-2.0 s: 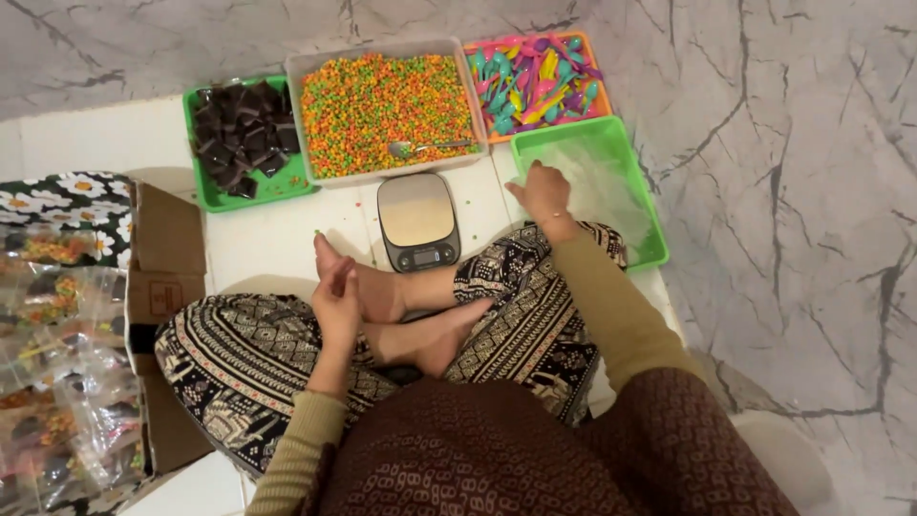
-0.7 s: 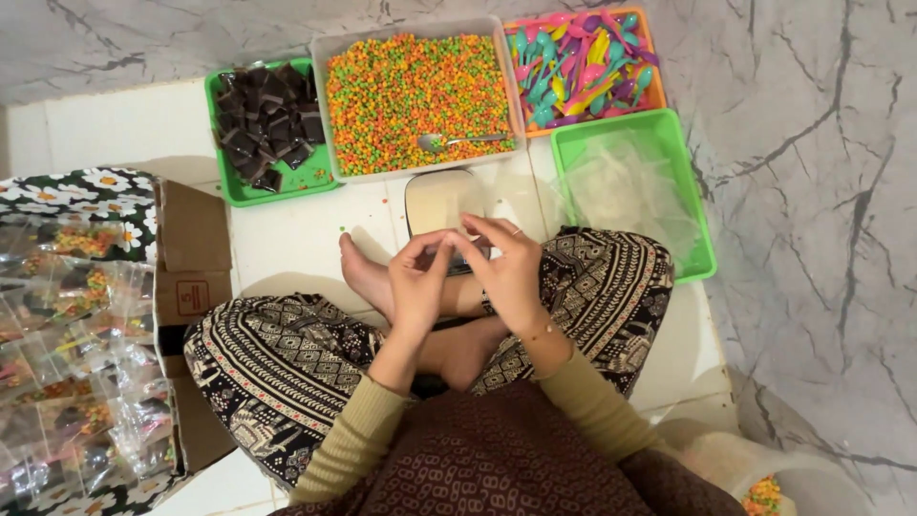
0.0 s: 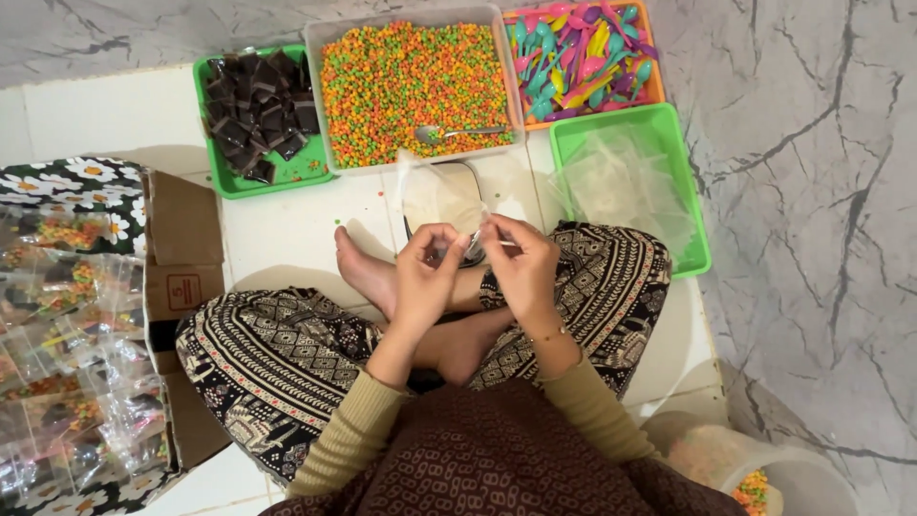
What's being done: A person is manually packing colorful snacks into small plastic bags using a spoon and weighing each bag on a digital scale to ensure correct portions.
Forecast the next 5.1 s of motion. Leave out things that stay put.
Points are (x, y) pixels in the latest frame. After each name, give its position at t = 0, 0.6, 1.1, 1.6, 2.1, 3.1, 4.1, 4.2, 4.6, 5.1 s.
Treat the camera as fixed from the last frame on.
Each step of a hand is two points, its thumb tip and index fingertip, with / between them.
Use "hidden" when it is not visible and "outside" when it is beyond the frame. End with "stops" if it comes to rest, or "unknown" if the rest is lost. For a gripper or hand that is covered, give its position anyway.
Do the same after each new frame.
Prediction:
clear plastic bag: (447, 201) (467, 227) (485, 202) (482, 157) (473, 150) (479, 234) (325, 133) (316, 124) (299, 119) (301, 124)
small teal plastic spoon: hidden hidden hidden hidden (547, 81) (477, 236) (320, 146) hidden hidden hidden
metal spoon: (451, 133) (451, 133) (451, 133) (451, 133) (451, 133) (451, 133) (449, 148) (445, 145) (419, 103) (397, 115)
left hand: (470, 238)/(465, 238) (461, 242)/(453, 236) (495, 228)/(484, 163) (499, 180)/(480, 109) (493, 170)/(467, 103) (501, 249)/(488, 196) (355, 157)/(307, 102) (348, 148)/(293, 92) (324, 141)/(273, 95) (322, 151)/(275, 104)
right hand: (486, 228)/(486, 215) (490, 228)/(487, 222) (499, 192)/(504, 183) (521, 96)/(519, 72) (540, 82)/(540, 77) (496, 240)/(491, 231) (476, 152)/(482, 142) (473, 153)/(480, 143) (437, 66)/(438, 74) (417, 100)/(414, 103)

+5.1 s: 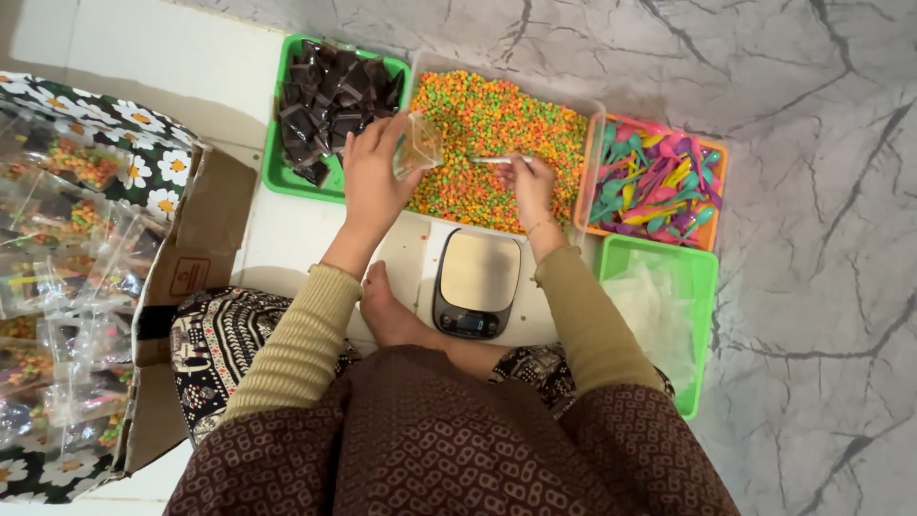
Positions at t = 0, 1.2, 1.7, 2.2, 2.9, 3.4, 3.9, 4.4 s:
clear plastic bag: (418, 145) (461, 159) (447, 160) (470, 162) (459, 166) (461, 166) (473, 199) (489, 292)
metal spoon: (490, 161) (517, 185) (509, 180) (530, 148) (500, 207) (545, 153) (541, 190) (531, 258)
left hand: (424, 177)/(406, 118) (475, 187)/(453, 133) (463, 189)/(436, 132) (482, 196)/(458, 136) (473, 199)/(448, 134) (474, 193)/(451, 138) (489, 222)/(465, 174) (509, 319)/(491, 270)
right hand: (514, 155)/(508, 156) (543, 179)/(531, 186) (548, 179)/(545, 182) (569, 140)/(558, 143) (521, 205)/(515, 203) (601, 157)/(590, 156) (584, 198)/(571, 201) (508, 283)/(515, 264)

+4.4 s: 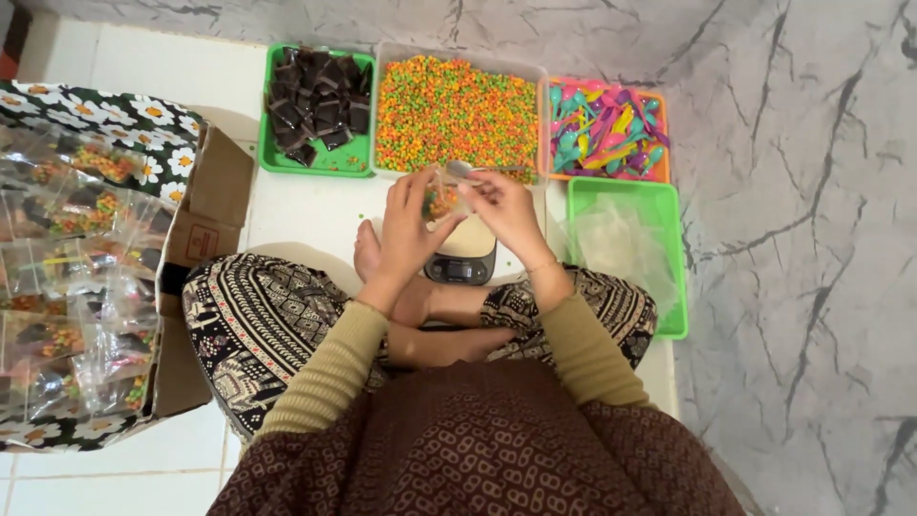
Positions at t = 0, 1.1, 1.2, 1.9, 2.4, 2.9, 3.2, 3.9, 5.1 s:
clear plastic bag: (444, 198) (454, 240) (454, 242) (391, 163) (396, 127) (407, 128) (414, 125) (429, 140) (486, 222)
small teal plastic spoon: hidden (446, 250) (442, 254) hidden hidden hidden hidden hidden (491, 218)
metal spoon: (470, 171) (470, 171) (470, 171) (484, 172) (487, 144) (472, 131) (480, 83) (487, 163) (479, 158)
left hand: (465, 220)/(438, 167) (450, 300)/(430, 234) (472, 293)/(439, 229) (415, 183)/(385, 123) (421, 128)/(391, 75) (424, 137)/(399, 80) (433, 137)/(402, 88) (452, 158)/(418, 108) (373, 266)/(320, 230)
right hand: (461, 191)/(465, 177) (477, 267)/(477, 262) (465, 268)/(465, 262) (510, 175)/(509, 171) (508, 129)/(511, 133) (500, 123)/(500, 126) (514, 61)/(513, 69) (509, 159)/(529, 147) (519, 235)/(522, 231)

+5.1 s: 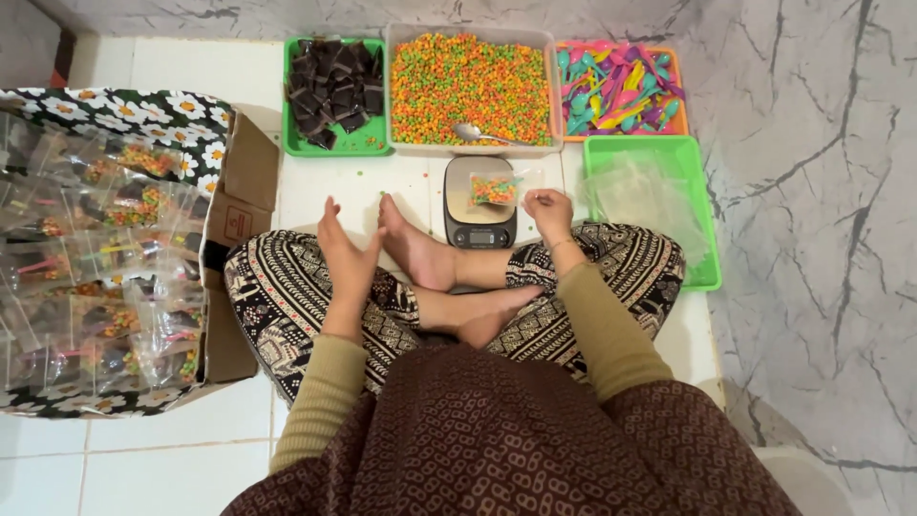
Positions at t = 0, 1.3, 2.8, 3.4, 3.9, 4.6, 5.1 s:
clear plastic bag: (496, 191) (496, 191) (274, 144) (307, 138) (416, 174) (430, 212) (458, 218)
dark chocolate packet: hidden hidden (309, 96) (290, 70) (412, 160) (453, 194) (467, 202)
left hand: (384, 229)/(330, 197) (366, 219)/(322, 198) (283, 120)/(224, 93) (321, 122)/(259, 77) (426, 177)/(407, 125) (458, 212)/(447, 178) (449, 195)/(437, 183)
right hand: (529, 196)/(531, 192) (542, 190)/(552, 188) (304, 127)/(299, 117) (316, 74)/(306, 64) (415, 175)/(416, 172) (437, 199)/(463, 199) (468, 191)/(488, 152)

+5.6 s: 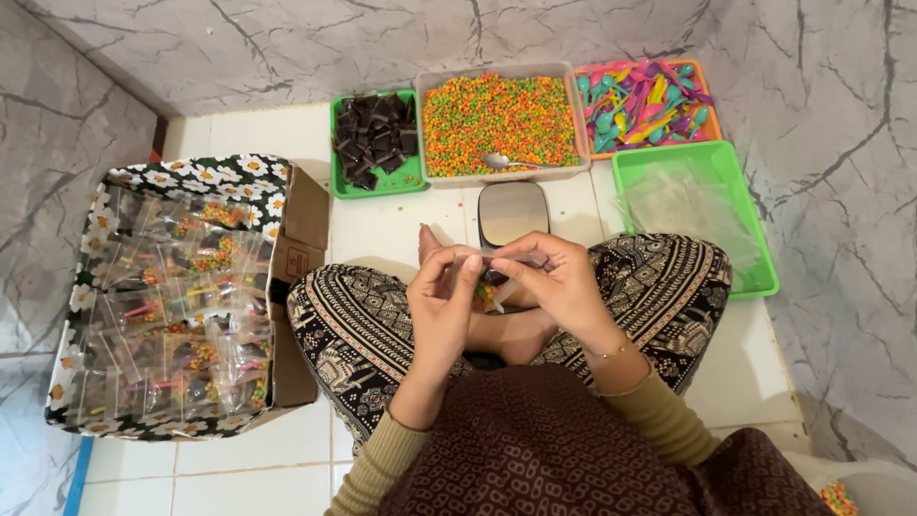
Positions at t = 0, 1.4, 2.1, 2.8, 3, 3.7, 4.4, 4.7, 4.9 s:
clear plastic bag: (491, 278) (448, 288) (182, 223) (185, 220) (185, 220) hidden hidden hidden hidden
dark chocolate packet: (496, 272) (458, 279) hidden hidden hidden hidden hidden hidden hidden
clear plastic bag: hidden hidden hidden hidden hidden hidden (609, 170) (544, 155) (553, 138)
left hand: (485, 259)/(483, 252) (451, 270)/(446, 264) (154, 223)/(163, 227) (174, 235)/(151, 228) (238, 226)/(228, 216) (399, 244)/(399, 230) (429, 214)/(434, 204) (534, 206)/(519, 174) (529, 178)/(535, 158)
right hand: (496, 267)/(496, 255) (474, 271)/(471, 265) (491, 255)/(498, 224) (476, 246)/(477, 222) (473, 250)/(474, 228) (684, 211)/(691, 195) (598, 186)/(596, 191) (550, 174)/(552, 160) (528, 167)/(531, 146)

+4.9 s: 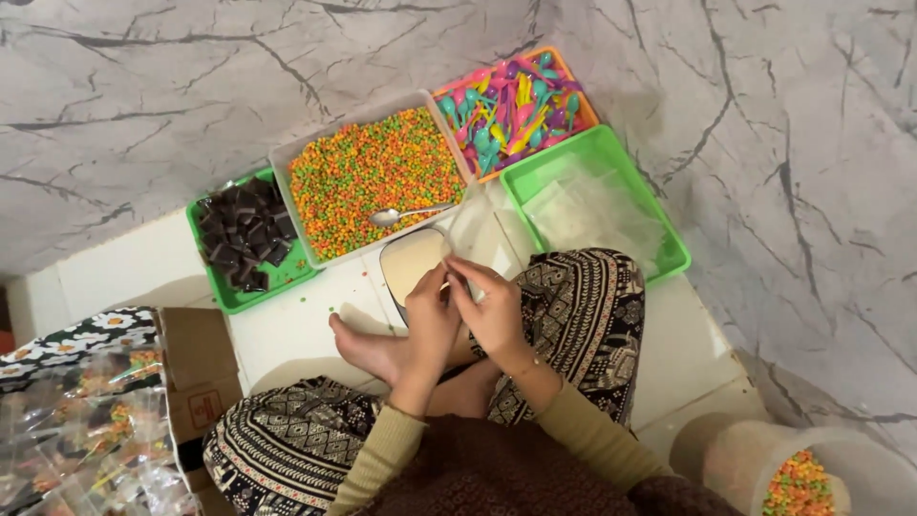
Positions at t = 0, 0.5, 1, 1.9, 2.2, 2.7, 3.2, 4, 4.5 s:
clear plastic bag: (466, 236) (428, 256) (447, 287) (452, 282) (468, 273) (457, 216) (460, 199) (445, 218) (439, 267)
small teal plastic spoon: hidden hidden hidden hidden hidden hidden (479, 147) (445, 220) (432, 270)
left hand: (455, 279)/(454, 258) (448, 279)/(449, 282) (454, 290)/(452, 292) (447, 293)/(434, 292) (477, 294)/(472, 233) (475, 243)/(454, 184) (478, 222)/(451, 167) (473, 237)/(432, 185) (461, 280)/(431, 235)
right hand: (450, 279)/(445, 259) (445, 279)/(445, 263) (453, 281)/(444, 267) (471, 281)/(468, 271) (481, 268)/(478, 256) (488, 165)/(487, 168) (475, 166)/(479, 172) (452, 202)/(451, 189) (446, 264)/(441, 262)

